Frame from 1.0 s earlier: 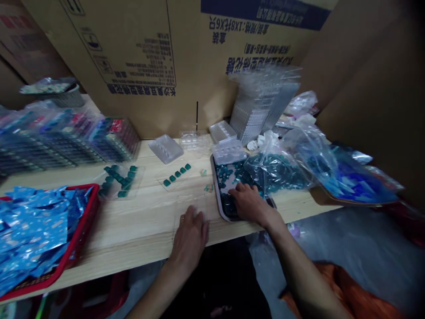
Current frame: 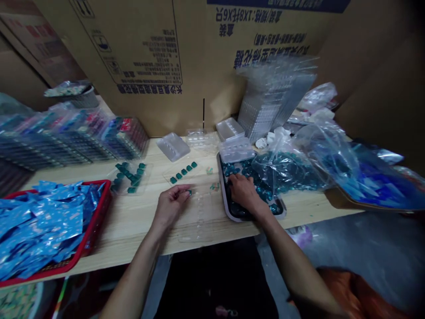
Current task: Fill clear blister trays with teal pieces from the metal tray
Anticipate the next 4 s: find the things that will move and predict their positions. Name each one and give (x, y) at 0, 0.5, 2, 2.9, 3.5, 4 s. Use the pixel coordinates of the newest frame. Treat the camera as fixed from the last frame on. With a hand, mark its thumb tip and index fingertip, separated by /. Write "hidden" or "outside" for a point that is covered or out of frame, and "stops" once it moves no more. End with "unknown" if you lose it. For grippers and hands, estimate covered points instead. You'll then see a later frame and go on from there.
clear blister tray: (197, 218) (198, 218) (200, 210) stops
small teal piece: hidden (223, 186) (203, 192) (201, 194) stops
left hand: (192, 192)/(190, 187) (201, 198)/(208, 197) (203, 193)/(200, 188) (199, 196)/(199, 193) (199, 192)/(198, 190) (199, 194)/(199, 195)
right hand: (233, 186)/(231, 182) (225, 190)/(219, 184) (205, 191)/(207, 193) (203, 194)/(204, 194) (205, 193)/(202, 191) (200, 193)/(202, 192)

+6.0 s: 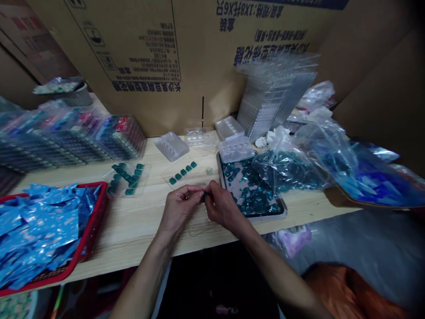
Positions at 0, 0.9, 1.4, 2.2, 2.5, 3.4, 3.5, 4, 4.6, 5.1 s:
clear blister tray: (201, 214) (201, 214) (201, 214) (201, 214) (201, 214) (192, 208) stops
small teal piece: (204, 194) (196, 198) (200, 198) hidden hidden (194, 198) stops
small teal piece: hidden hidden hidden (207, 192) (202, 191) (181, 196) (183, 198) (189, 201) (196, 205) (196, 207)
left hand: (205, 193)/(203, 191) (194, 196)/(196, 194) (197, 201)/(200, 194) (209, 195)/(206, 189) (203, 196)/(201, 189) (178, 197)/(180, 193) (182, 198)/(184, 196) (193, 203)/(198, 203) (187, 209)/(188, 206) (184, 210)/(187, 211)
right hand: (208, 198)/(205, 196) (256, 198)/(253, 193) (257, 196)/(251, 194) (210, 199)/(205, 187) (210, 198)/(202, 187) (201, 222)/(194, 223) (197, 230)/(191, 233) (197, 231)/(191, 233) (202, 213)/(193, 209) (202, 212)/(190, 205)

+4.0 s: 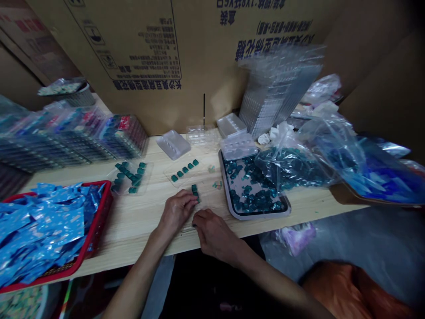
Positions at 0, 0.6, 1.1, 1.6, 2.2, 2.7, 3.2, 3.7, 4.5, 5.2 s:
small teal piece: (191, 199) (198, 202) (199, 205) (200, 208) (203, 202) stops
small teal piece: hidden hidden hidden hidden hidden hidden (210, 194) (207, 200) stops
left hand: (196, 201)/(200, 201) (190, 207)/(191, 203) (187, 208)/(190, 208) (184, 189)/(187, 194) (201, 166)/(205, 167) (236, 174)/(233, 172) (212, 192)/(210, 189) (209, 201)/(209, 192) (207, 202)/(209, 191) (209, 203)/(212, 192)
right hand: (200, 229)/(194, 230) (205, 210)/(195, 206) (205, 210)/(193, 202) (206, 215)/(196, 209) (209, 207)/(199, 199) (235, 185)/(236, 165) (216, 197)/(211, 193) (213, 203)/(209, 200) stops

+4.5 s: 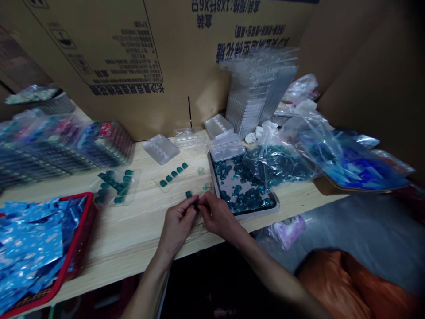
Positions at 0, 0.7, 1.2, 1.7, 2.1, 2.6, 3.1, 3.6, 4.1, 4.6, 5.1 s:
clear blister tray: (174, 174) (174, 174) (174, 174) (174, 174) (174, 174) (174, 174) (174, 174) (174, 174) (174, 174) (174, 174) (164, 179)
clear blister tray: (194, 213) (194, 213) (194, 213) (192, 212) (194, 208) (191, 208) (191, 206) (191, 207) (163, 220) (110, 180) (106, 184)
small teal piece: (189, 194) (189, 194) (189, 194) (189, 194) (189, 194) (189, 194) (189, 194) (189, 194) (164, 206) hidden hidden
small teal piece: (188, 201) (188, 201) (188, 201) (188, 201) (188, 201) (188, 201) (188, 201) (188, 201) (158, 216) hidden hidden
small teal piece: (193, 207) (193, 207) (193, 207) (193, 207) (193, 207) (193, 207) (193, 207) (193, 207) (155, 224) hidden hidden
small teal piece: (197, 206) (196, 205) (197, 208) (198, 221) (196, 219) (194, 216) (192, 213) (192, 213) (153, 233) hidden hidden
small teal piece: hidden hidden hidden hidden (215, 198) (197, 203) (197, 219) hidden hidden hidden hidden
left hand: (196, 206)/(199, 196) (199, 208)/(202, 196) (196, 207)/(196, 202) (196, 222)/(201, 219) (193, 221)/(205, 214) (197, 205)/(195, 201) (194, 223)/(200, 221) (195, 234)/(203, 225) (145, 258)/(155, 243) (121, 185)/(117, 173) (166, 187)/(165, 176)
right hand: (202, 207)/(200, 206) (201, 207)/(199, 207) (202, 206)/(197, 205) (237, 185)/(236, 184) (219, 196)/(212, 194) (203, 211)/(197, 197) (208, 222)/(199, 219) (210, 221)/(200, 222) (208, 209)/(200, 210) (229, 168)/(223, 165) (229, 159)/(221, 142)

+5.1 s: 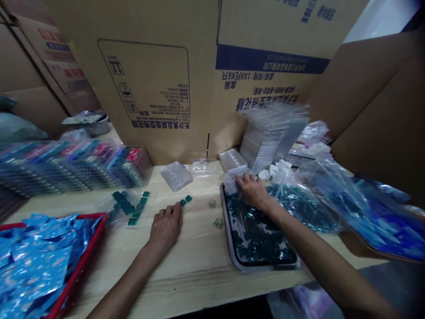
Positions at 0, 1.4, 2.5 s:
clear blister tray: (177, 206) (159, 211) (153, 214)
small stack of clear blister trays: (238, 181) (191, 258) (191, 258)
left hand: (178, 216)/(179, 203) (152, 242)/(156, 232) (151, 229)/(156, 220)
right hand: (244, 194)/(237, 175) (191, 210)/(182, 205) (174, 204)/(170, 199)

